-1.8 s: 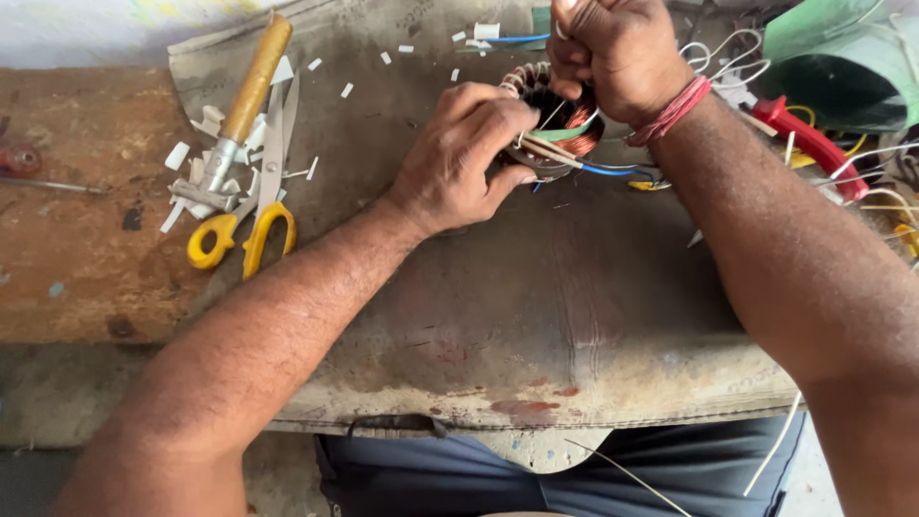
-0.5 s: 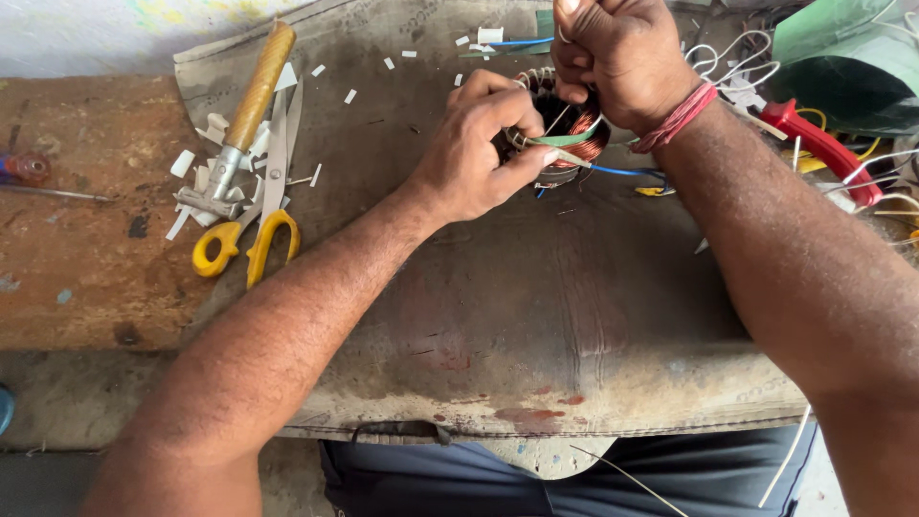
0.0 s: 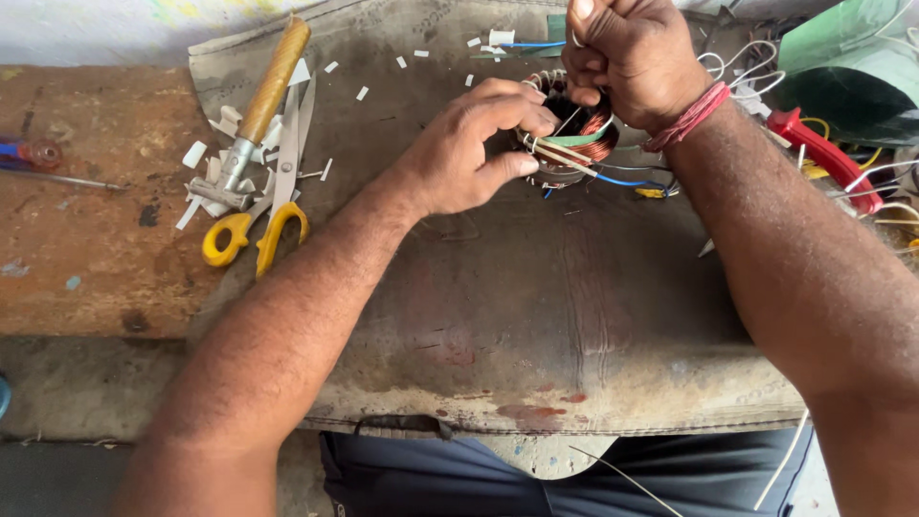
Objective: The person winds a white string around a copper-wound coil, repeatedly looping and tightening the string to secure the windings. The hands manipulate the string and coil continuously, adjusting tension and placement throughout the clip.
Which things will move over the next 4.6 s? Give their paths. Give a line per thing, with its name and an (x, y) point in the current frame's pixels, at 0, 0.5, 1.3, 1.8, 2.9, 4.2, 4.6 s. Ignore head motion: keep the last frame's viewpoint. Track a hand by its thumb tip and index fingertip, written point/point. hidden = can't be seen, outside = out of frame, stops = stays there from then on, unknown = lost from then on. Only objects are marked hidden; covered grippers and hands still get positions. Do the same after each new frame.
white string: (570, 118) (573, 116) (572, 113) (576, 113) (568, 111) (610, 136) (611, 137)
left hand: (532, 167)/(541, 132) (534, 150)/(540, 140) (551, 179)/(541, 141) (554, 182)/(552, 132) (538, 139)/(544, 114) (521, 131)/(580, 73) (534, 138)/(550, 114)
right hand: (577, 2)/(589, 42) (578, 2)/(595, 39) (581, 8)/(595, 38) (585, 4)/(596, 31) outside/(615, 28) (486, 238)/(510, 222) (487, 238)/(509, 219)

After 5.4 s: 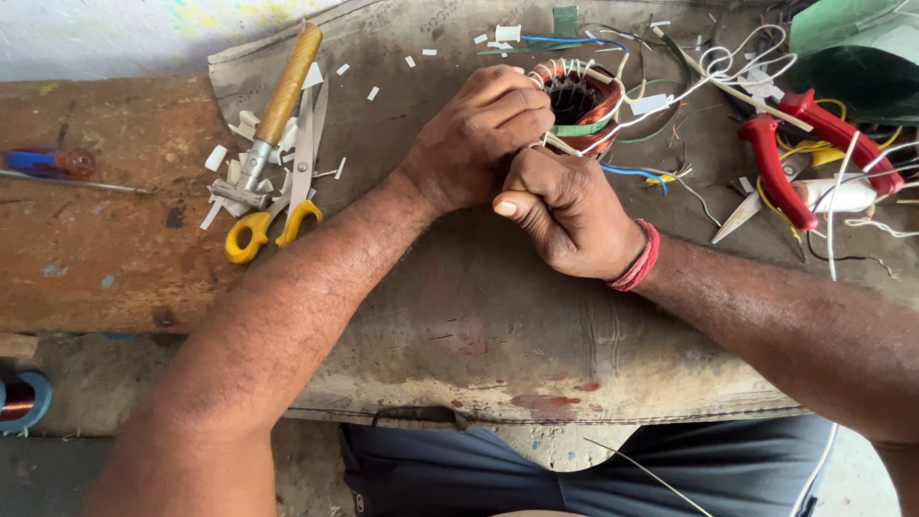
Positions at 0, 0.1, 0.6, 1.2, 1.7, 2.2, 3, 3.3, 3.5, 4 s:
copper-wound stator coil: (576, 112) (578, 110) (581, 111) (574, 114) (576, 113) (576, 116) (557, 120) stops
white string: (610, 132) (611, 130) (668, 107) (589, 136) (605, 131) (618, 121) (576, 138) (573, 137) (565, 144) (652, 144)
left hand: (540, 156)/(543, 122) (542, 150)/(542, 123) (521, 132)/(541, 118) (532, 136)/(531, 120) (568, 162)/(566, 125) (575, 152)/(555, 135) (485, 166)/(531, 153) (500, 185)/(524, 154) (510, 199)/(518, 184) (508, 203)/(519, 195)
right hand: (499, 205)/(527, 210) (499, 204)/(525, 209) (539, 99)/(546, 135) (479, 229)/(500, 211) (490, 232)/(495, 223) (491, 232)/(489, 220) (481, 259)/(493, 237) (478, 250)/(504, 230) (524, 227)/(546, 214) (883, 27)/(891, 31)

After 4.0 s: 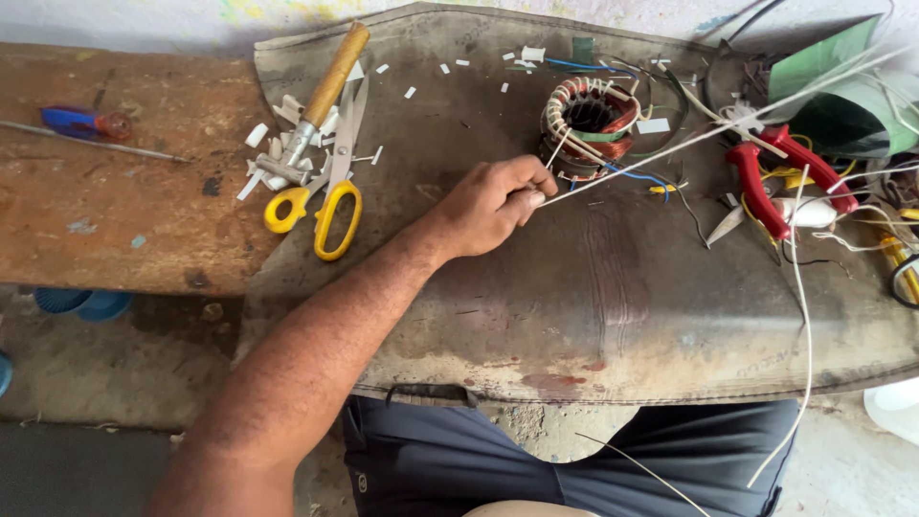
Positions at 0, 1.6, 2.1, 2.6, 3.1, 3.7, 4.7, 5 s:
white string: (661, 154) (646, 159) (636, 187) (647, 174) (648, 175) (600, 207) (560, 216) (550, 210)
left hand: (534, 198)/(544, 193) (538, 207)/(511, 214) (565, 206)/(541, 209) (555, 179)/(551, 189) (548, 189)/(531, 206) (546, 189)/(529, 194) (538, 184)/(534, 190) (536, 183)/(534, 189)

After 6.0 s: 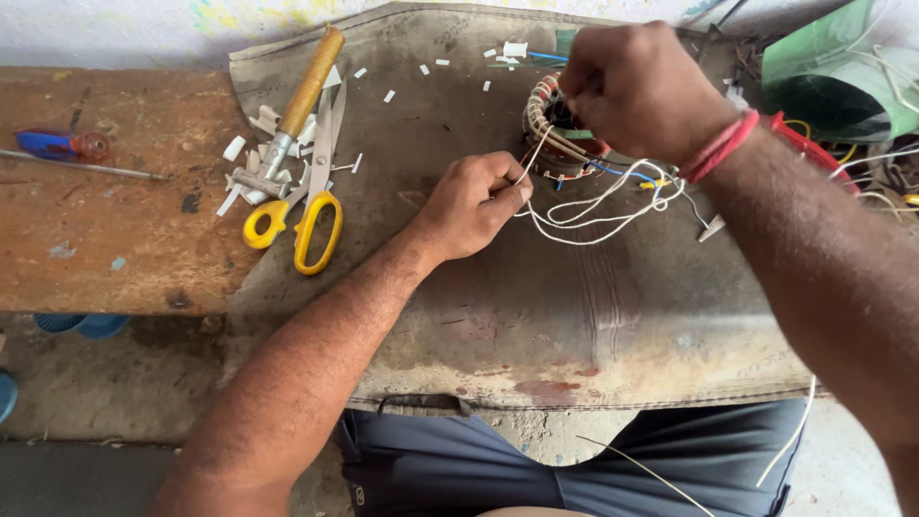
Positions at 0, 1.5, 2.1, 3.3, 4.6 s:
white string: (592, 213) (597, 212) (597, 209) (569, 209) (539, 172)
left hand: (526, 189)/(518, 195) (527, 194)/(520, 199) (528, 193)/(520, 198) (540, 203)/(536, 202) (540, 201)/(535, 187)
right hand: (582, 85)/(576, 82) (571, 111)/(564, 110) (581, 116)/(575, 123) unknown

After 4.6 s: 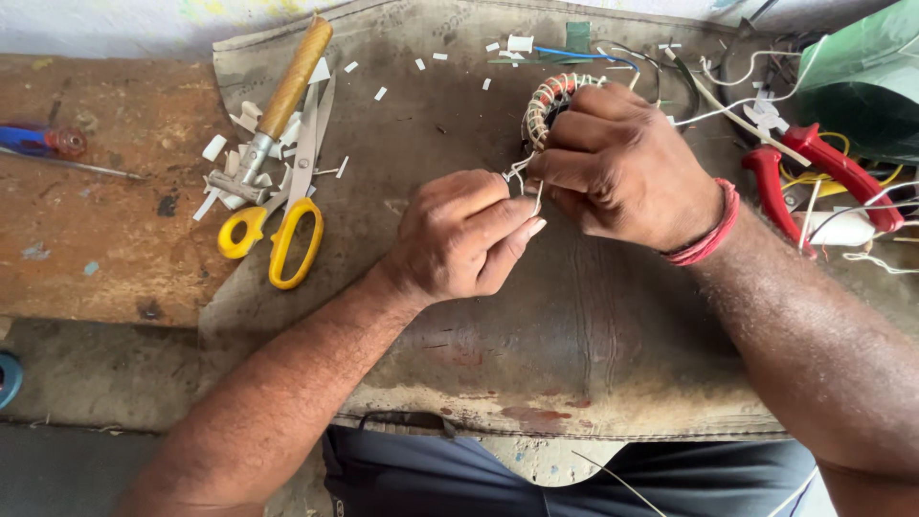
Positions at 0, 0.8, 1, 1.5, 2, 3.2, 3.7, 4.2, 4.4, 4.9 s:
copper-wound stator coil: (569, 118) (591, 134) (587, 133) (588, 129) (599, 127) (592, 134) stops
white string: (534, 190) (613, 164) (608, 164) (592, 145) (616, 128) (596, 105) (580, 137) (607, 109) (578, 137) (615, 100)
left hand: (533, 223)/(527, 208) (540, 168)/(559, 127) (547, 168)/(560, 137) (556, 145)/(551, 138) (562, 151)/(561, 138) (559, 156)/(565, 135) stops
right hand: (558, 188)/(537, 172) (604, 108)/(619, 115) (603, 102)/(621, 116) (581, 107)/(590, 118) (559, 224)/(563, 209) (673, 57)/(672, 65) (605, 125)/(588, 123) (704, 44)/(703, 10) (606, 124)/(593, 116) (688, 30)/(663, 53)

